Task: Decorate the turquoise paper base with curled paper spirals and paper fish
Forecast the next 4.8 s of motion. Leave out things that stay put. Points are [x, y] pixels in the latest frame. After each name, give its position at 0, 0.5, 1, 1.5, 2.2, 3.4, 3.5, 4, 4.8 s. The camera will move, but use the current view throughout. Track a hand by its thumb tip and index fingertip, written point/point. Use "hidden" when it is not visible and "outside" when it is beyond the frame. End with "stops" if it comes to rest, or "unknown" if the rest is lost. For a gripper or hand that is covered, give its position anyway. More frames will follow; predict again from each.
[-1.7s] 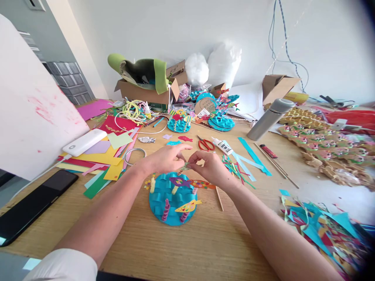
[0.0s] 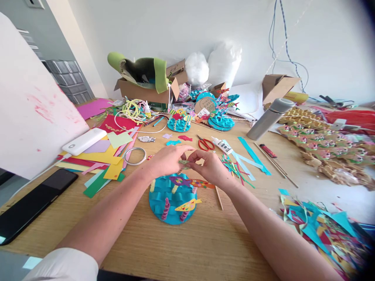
left hand: [187, 166]/[195, 150] [187, 165]/[198, 151] [186, 166]/[196, 150] [183, 166]/[196, 145] [181, 167]/[194, 146] [121, 93]/[118, 82] [120, 94]/[116, 82] [127, 98]/[125, 87] [157, 135]/[156, 129]
right hand: [188, 164]/[189, 165] [187, 163]/[189, 165] [186, 165]/[186, 163] [185, 165]/[186, 167] [193, 150]/[192, 157] [179, 143]/[178, 142] [180, 143]/[178, 143] [180, 142]/[179, 144] [176, 143]/[176, 146]

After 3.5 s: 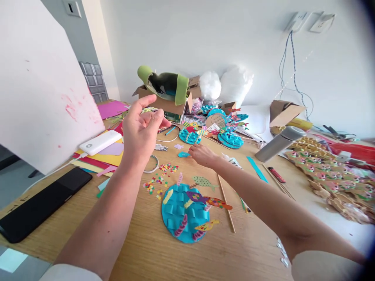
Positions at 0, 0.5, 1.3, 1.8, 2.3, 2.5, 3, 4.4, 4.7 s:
striped paper fish with turquoise back: [184, 155] [185, 153] [188, 150] [189, 151] [194, 156] [194, 156] [191, 164] [202, 162] [214, 160]
left hand: [163, 110]/[159, 98] [167, 114]/[165, 103] [181, 148]/[180, 142] [184, 150]/[180, 148] [191, 156]/[186, 152] [192, 157]/[187, 153] [180, 161]/[178, 150] [156, 174]/[168, 183] [158, 174]/[169, 182]
right hand: [192, 156]/[190, 156] [192, 155]/[191, 156] [197, 158]/[196, 161] [193, 160]/[196, 164] [193, 163]/[198, 162] [194, 162]/[198, 164] [194, 173]/[198, 175] [201, 176]/[206, 176] [217, 173]/[221, 172]

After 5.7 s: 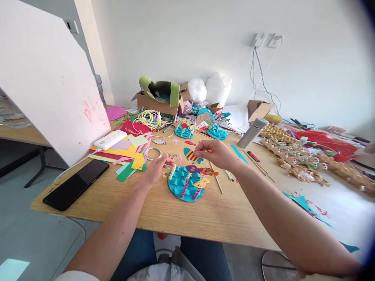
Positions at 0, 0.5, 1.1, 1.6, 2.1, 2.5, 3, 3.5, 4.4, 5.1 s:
striped paper fish with turquoise back: [192, 155] [190, 158] [194, 168] [187, 181] [186, 183] [188, 177] [188, 180] stops
left hand: [166, 154]/[175, 162] [168, 154]/[175, 163] [177, 172]/[179, 166] [184, 189]/[184, 177] [190, 190]/[185, 178] [189, 190]/[184, 185] [188, 191]/[186, 183] [188, 193]/[187, 179] [187, 189]/[188, 181] [189, 187]/[189, 181]
right hand: [194, 153]/[195, 155] [193, 156]/[193, 158] [196, 165]/[196, 167] [189, 180]/[189, 181] [190, 181]/[189, 183] [191, 175]/[192, 177] [192, 177]/[193, 180] [202, 189]/[192, 189] [191, 180]/[191, 183] [190, 181]/[191, 185]

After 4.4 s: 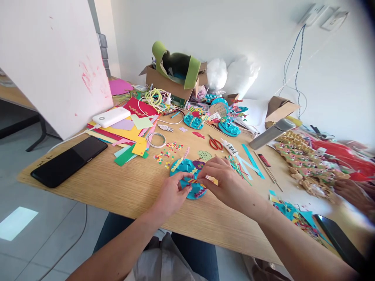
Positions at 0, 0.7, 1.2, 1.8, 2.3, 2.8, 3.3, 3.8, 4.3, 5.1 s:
left hand: [191, 187]/[193, 178] [195, 186]/[194, 178] [196, 184]/[193, 180] [198, 183]/[192, 181] [200, 184]/[192, 182] [199, 185]/[192, 184] [197, 185]/[191, 180] [197, 187]/[188, 176] [183, 177]/[180, 174] [167, 131]/[167, 132]
right hand: [199, 179]/[198, 183] [197, 179]/[198, 184] [196, 179]/[198, 184] [194, 181]/[193, 181] [196, 181]/[195, 185] [196, 182]/[196, 184] [198, 177]/[198, 174] [262, 187]/[254, 188] [250, 213]/[242, 213] [217, 131]/[215, 131]

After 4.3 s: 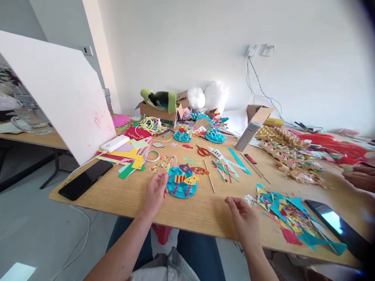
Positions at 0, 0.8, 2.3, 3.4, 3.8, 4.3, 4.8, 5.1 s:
left hand: [167, 175]/[168, 176] [155, 146]/[156, 147] [158, 148]/[157, 147] stops
right hand: [227, 199]/[226, 203] [197, 140]/[196, 141] [174, 144]/[176, 146] [192, 142]/[191, 143] [190, 147]/[192, 148] stops

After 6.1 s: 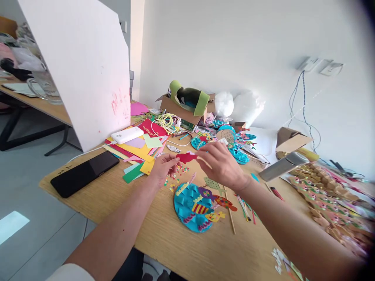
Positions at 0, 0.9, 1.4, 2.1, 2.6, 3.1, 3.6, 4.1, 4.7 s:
red paper fish: [186, 158] [192, 166] [190, 178] [187, 182] [216, 160] [217, 160] [189, 185] [189, 191] [187, 187]
left hand: [183, 159]/[178, 161] [185, 163]/[182, 163] [182, 160]/[182, 167] [176, 162]/[184, 173] [175, 160]/[182, 172] [176, 162]/[183, 173] [176, 162]/[185, 174] [174, 161]/[184, 174] [177, 163]/[187, 175]
right hand: [199, 159]/[194, 159] [201, 169]/[202, 173] [199, 182]/[199, 183] [197, 185]/[196, 186] [222, 166]/[225, 168] [224, 167]/[224, 169] [199, 187]/[198, 187] [200, 191]/[197, 193] [197, 188]/[197, 191]

